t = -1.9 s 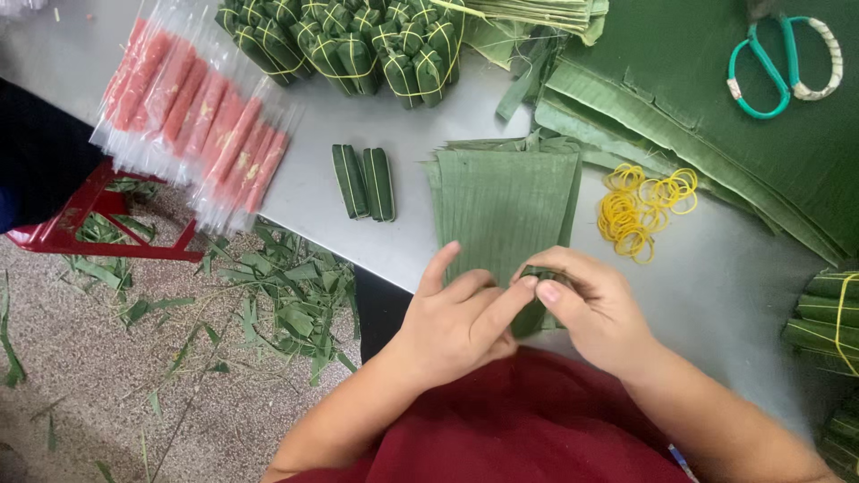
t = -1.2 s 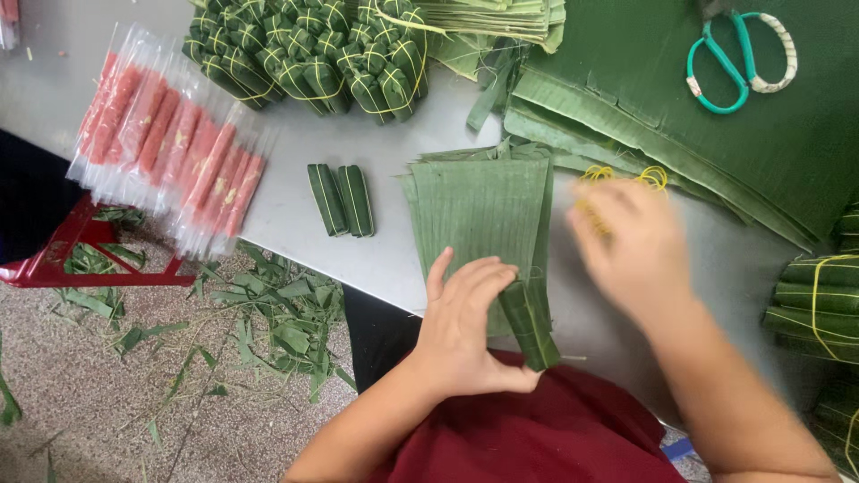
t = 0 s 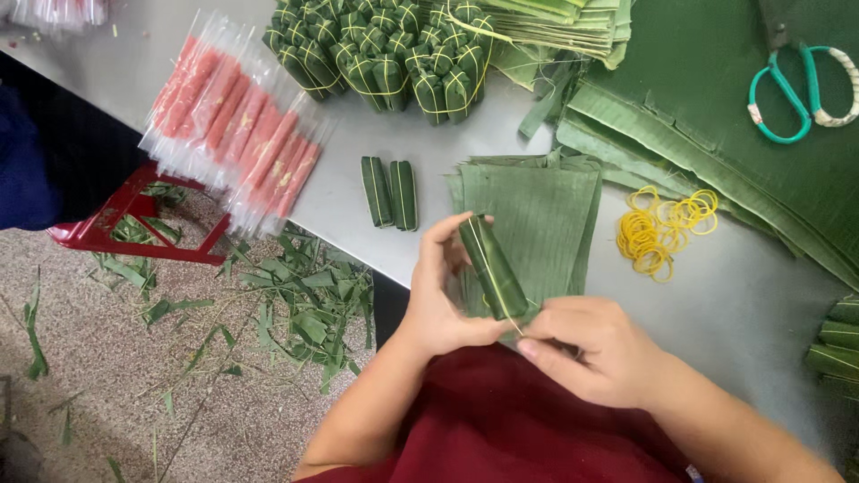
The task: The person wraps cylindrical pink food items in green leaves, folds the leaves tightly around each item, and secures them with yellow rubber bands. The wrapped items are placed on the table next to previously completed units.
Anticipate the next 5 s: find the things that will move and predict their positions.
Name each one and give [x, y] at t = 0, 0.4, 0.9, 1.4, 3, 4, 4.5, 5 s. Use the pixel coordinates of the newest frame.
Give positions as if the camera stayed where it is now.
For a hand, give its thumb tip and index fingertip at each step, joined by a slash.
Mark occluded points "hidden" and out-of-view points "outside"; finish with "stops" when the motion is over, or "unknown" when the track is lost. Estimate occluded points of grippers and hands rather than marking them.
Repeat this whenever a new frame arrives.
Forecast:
leaf-wrapped roll: [493, 268] [413, 227] [505, 291] [523, 320] [339, 181] stops
yellow rubber band: [495, 284] [459, 290] [541, 279] [549, 317] [351, 183] stops
small banana leaf piece: hidden hidden hidden hidden outside [375, 184] [311, 228] [377, 237]
left hand: [515, 325]/[475, 221] [446, 262]/[446, 206] [534, 336]/[482, 248] [517, 382]/[532, 260] [314, 261]/[292, 252] [361, 214]/[383, 192] [313, 226]/[310, 199] [402, 248]/[401, 205]
right hand: [529, 347]/[534, 346] [526, 363]/[536, 353] [532, 307]/[506, 258] [555, 287]/[533, 282] outside [462, 236]/[467, 261] [293, 363]/[281, 356] outside

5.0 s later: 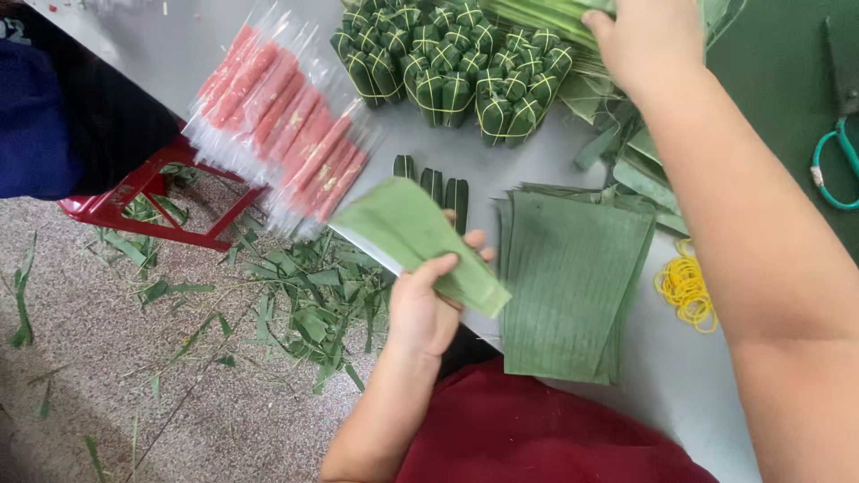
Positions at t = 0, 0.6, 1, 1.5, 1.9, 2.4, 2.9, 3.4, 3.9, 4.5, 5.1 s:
small banana leaf piece: [423, 244] [449, 203] [489, 187] [508, 281] [472, 285] [413, 291] [554, 327] [530, 382] [638, 263] [568, 276] [566, 278]
large banana leaf sheet: hidden [599, 28] [649, 79] [600, 133] [547, 127] [575, 82] [608, 30] stops
banana leaf strip: hidden hidden hidden hidden hidden [289, 204] [581, 346] [563, 368] [599, 275] [572, 227] [574, 219]
pink sausage in plastic: hidden hidden hidden hidden hidden hidden hidden hidden [344, 177] [345, 176] [463, 258]
left hand: [449, 258]/[449, 215] [406, 180]/[468, 170] [483, 166]/[513, 159] [515, 180]/[529, 167] [501, 194]/[515, 177] [340, 231]/[325, 166] [507, 259]/[537, 257] [577, 354]/[585, 340] [548, 371]/[557, 319] [375, 200]/[366, 187] [474, 279]/[466, 243]
right hand: [588, 12]/[614, 0] [787, 68]/[771, 52] [605, 189]/[602, 119] [573, 232]/[546, 220] [640, 165]/[614, 141] [703, 38]/[721, 28] [542, 300]/[506, 274] [559, 332]/[586, 322] [695, 267]/[690, 247] [548, 330]/[541, 300] [554, 326]/[551, 284]

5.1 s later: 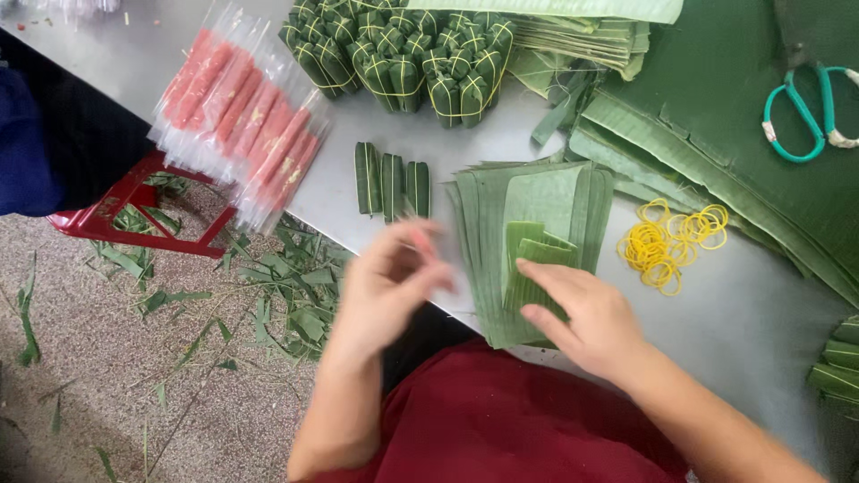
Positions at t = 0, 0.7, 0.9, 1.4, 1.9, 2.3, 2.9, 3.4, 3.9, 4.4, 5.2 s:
small banana leaf piece: [540, 262] [549, 254] [552, 251] [550, 245] [532, 236] [523, 278] hidden hidden hidden hidden hidden
banana leaf strip: [544, 201] [557, 197] [560, 196] [558, 196] [551, 193] [535, 234] [532, 227] [534, 224] [534, 221] hidden hidden
pink sausage in plastic: [423, 247] [551, 283] [550, 278] hidden hidden hidden hidden hidden hidden hidden hidden
banana leaf wrapper: [490, 248] [490, 248] [490, 248] [490, 248] [490, 248] [490, 248] [542, 269] [547, 258] [535, 237] [539, 217] [532, 284]
left hand: [443, 268]/[433, 233] [520, 286]/[507, 288] [536, 312]/[533, 280] [544, 283]/[548, 258] [538, 306]/[533, 284] [518, 357]/[531, 319] [525, 263]/[519, 254] [536, 275]/[533, 254] [521, 251]/[516, 228] [530, 229]/[521, 193] [538, 298]/[537, 250]
right hand: [529, 310]/[525, 268] [574, 289]/[588, 291] [560, 308]/[565, 286] [562, 287]/[564, 264] [563, 262]/[555, 238] [567, 308]/[549, 282] [557, 277]/[560, 259] [551, 277]/[551, 253] [546, 251]/[547, 227] [551, 233]/[559, 181] [529, 336]/[524, 274]

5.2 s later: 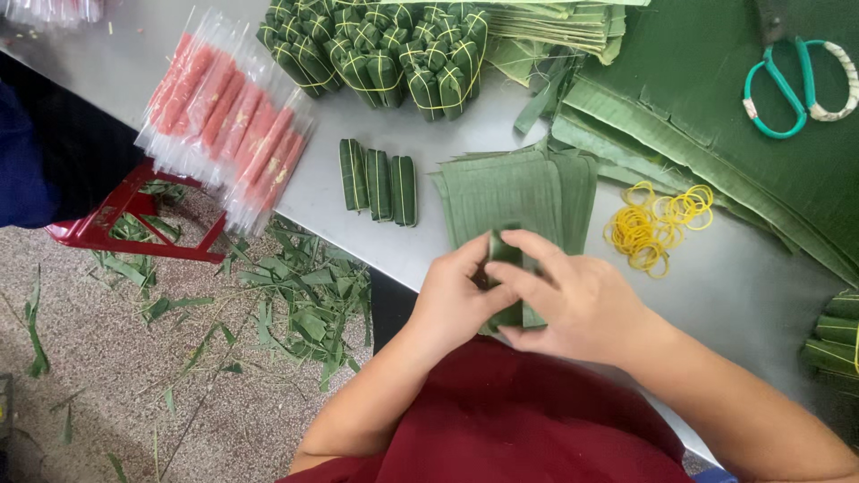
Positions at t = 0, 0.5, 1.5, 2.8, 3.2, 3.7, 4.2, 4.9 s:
banana leaf wrapper: [506, 275] [510, 300] [542, 311] [558, 305] [540, 332] [491, 273] [510, 308] [505, 315]
yellow rubber band: hidden hidden hidden [565, 260] [547, 293] [490, 272] [545, 271] [539, 312]
left hand: [518, 288]/[516, 241] [523, 343]/[520, 251] [532, 363]/[529, 268] [553, 367]/[547, 251] [533, 373]/[531, 274] [505, 310]/[508, 235] [540, 337]/[482, 278] [504, 364]/[527, 262]
right hand: [510, 327]/[499, 266] [525, 324]/[510, 275] [549, 282]/[542, 264] [586, 281]/[584, 272] [560, 293]/[555, 309] [513, 330]/[517, 319] [546, 290]/[539, 229] [547, 275]/[525, 277]

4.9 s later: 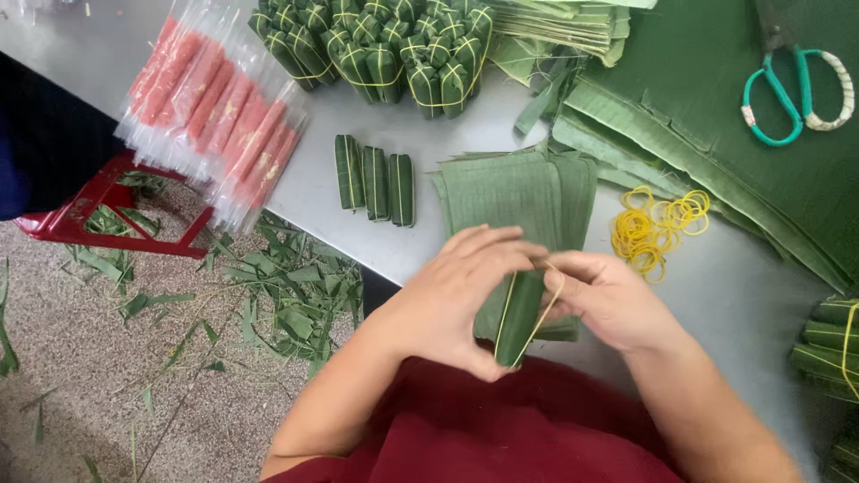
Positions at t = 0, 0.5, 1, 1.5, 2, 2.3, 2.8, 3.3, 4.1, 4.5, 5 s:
large banana leaf sheet: [564, 3] [564, 3] outside [506, 135] [454, 141] [432, 173] [478, 180] [454, 172] [413, 206] [294, 172] [378, 209]
banana leaf wrapper: [519, 317] [371, 185] [359, 178] stops
yellow rubber band: [544, 311] [373, 184] [360, 177] stops
left hand: [508, 364]/[535, 262] [392, 223]/[337, 146] [363, 206]/[351, 182] [450, 178]/[463, 159] [401, 189]/[425, 177] [454, 214]/[459, 191] [363, 176]/[389, 166] [462, 201]/[479, 176] [362, 164]/[422, 154] [243, 169]/[263, 142] [375, 183]/[395, 155]
right hand: [549, 274]/[525, 275] [540, 78]/[516, 83] outside/[578, 26] [568, 179]/[545, 188] [518, 237]/[509, 272] [523, 238]/[525, 228] [631, 245]/[607, 239] [484, 268]/[548, 155] [605, 223]/[613, 256] [607, 248]/[604, 188] [502, 204]/[496, 181]

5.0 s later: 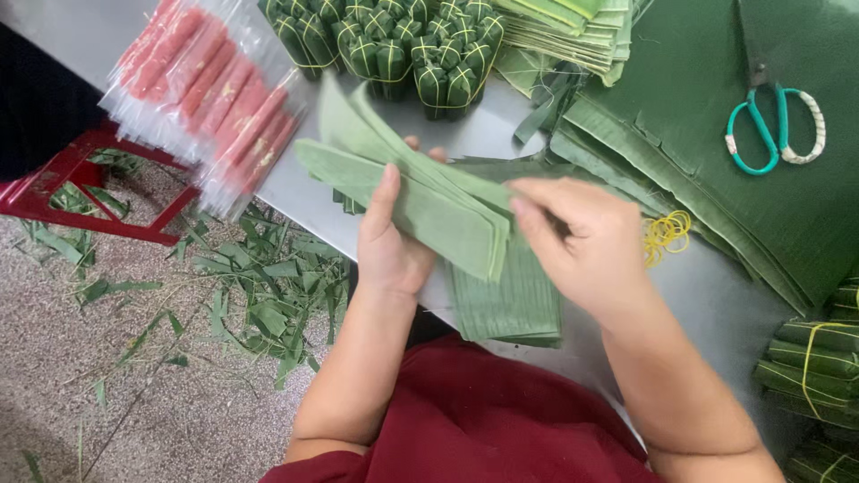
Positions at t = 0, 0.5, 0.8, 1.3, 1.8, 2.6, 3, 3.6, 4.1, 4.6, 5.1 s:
large banana leaf sheet: [409, 195] [398, 175] [535, 253] [524, 320] [521, 216] [508, 242] [511, 252] [517, 238] [518, 231] [518, 239] [516, 258]
pale banana leaf piece: [463, 181] [593, 24] [576, 44] stops
pink sausage in plastic: hidden hidden hidden [277, 121] [277, 121] [466, 251] [513, 275] [532, 264] [522, 264] [511, 265] [502, 265]
left hand: [390, 173]/[410, 149] [438, 225]/[446, 179] [521, 255]/[537, 230] [539, 287]/[549, 277] [414, 211]/[411, 196] [469, 262]/[468, 224] [467, 273]/[479, 280] [505, 303]/[507, 274] [507, 275]/[517, 253] [520, 296]/[524, 283] [503, 324]/[514, 306]
right hand: [518, 202]/[514, 180] [627, 26]/[641, 9] [555, 212]/[548, 185] [533, 275]/[548, 255] [549, 257]/[538, 234] [513, 287]/[503, 246] [545, 271]/[547, 294] [541, 298]/[542, 273] [533, 279]/[530, 252] [536, 271]/[527, 250] [546, 317]/[530, 266]

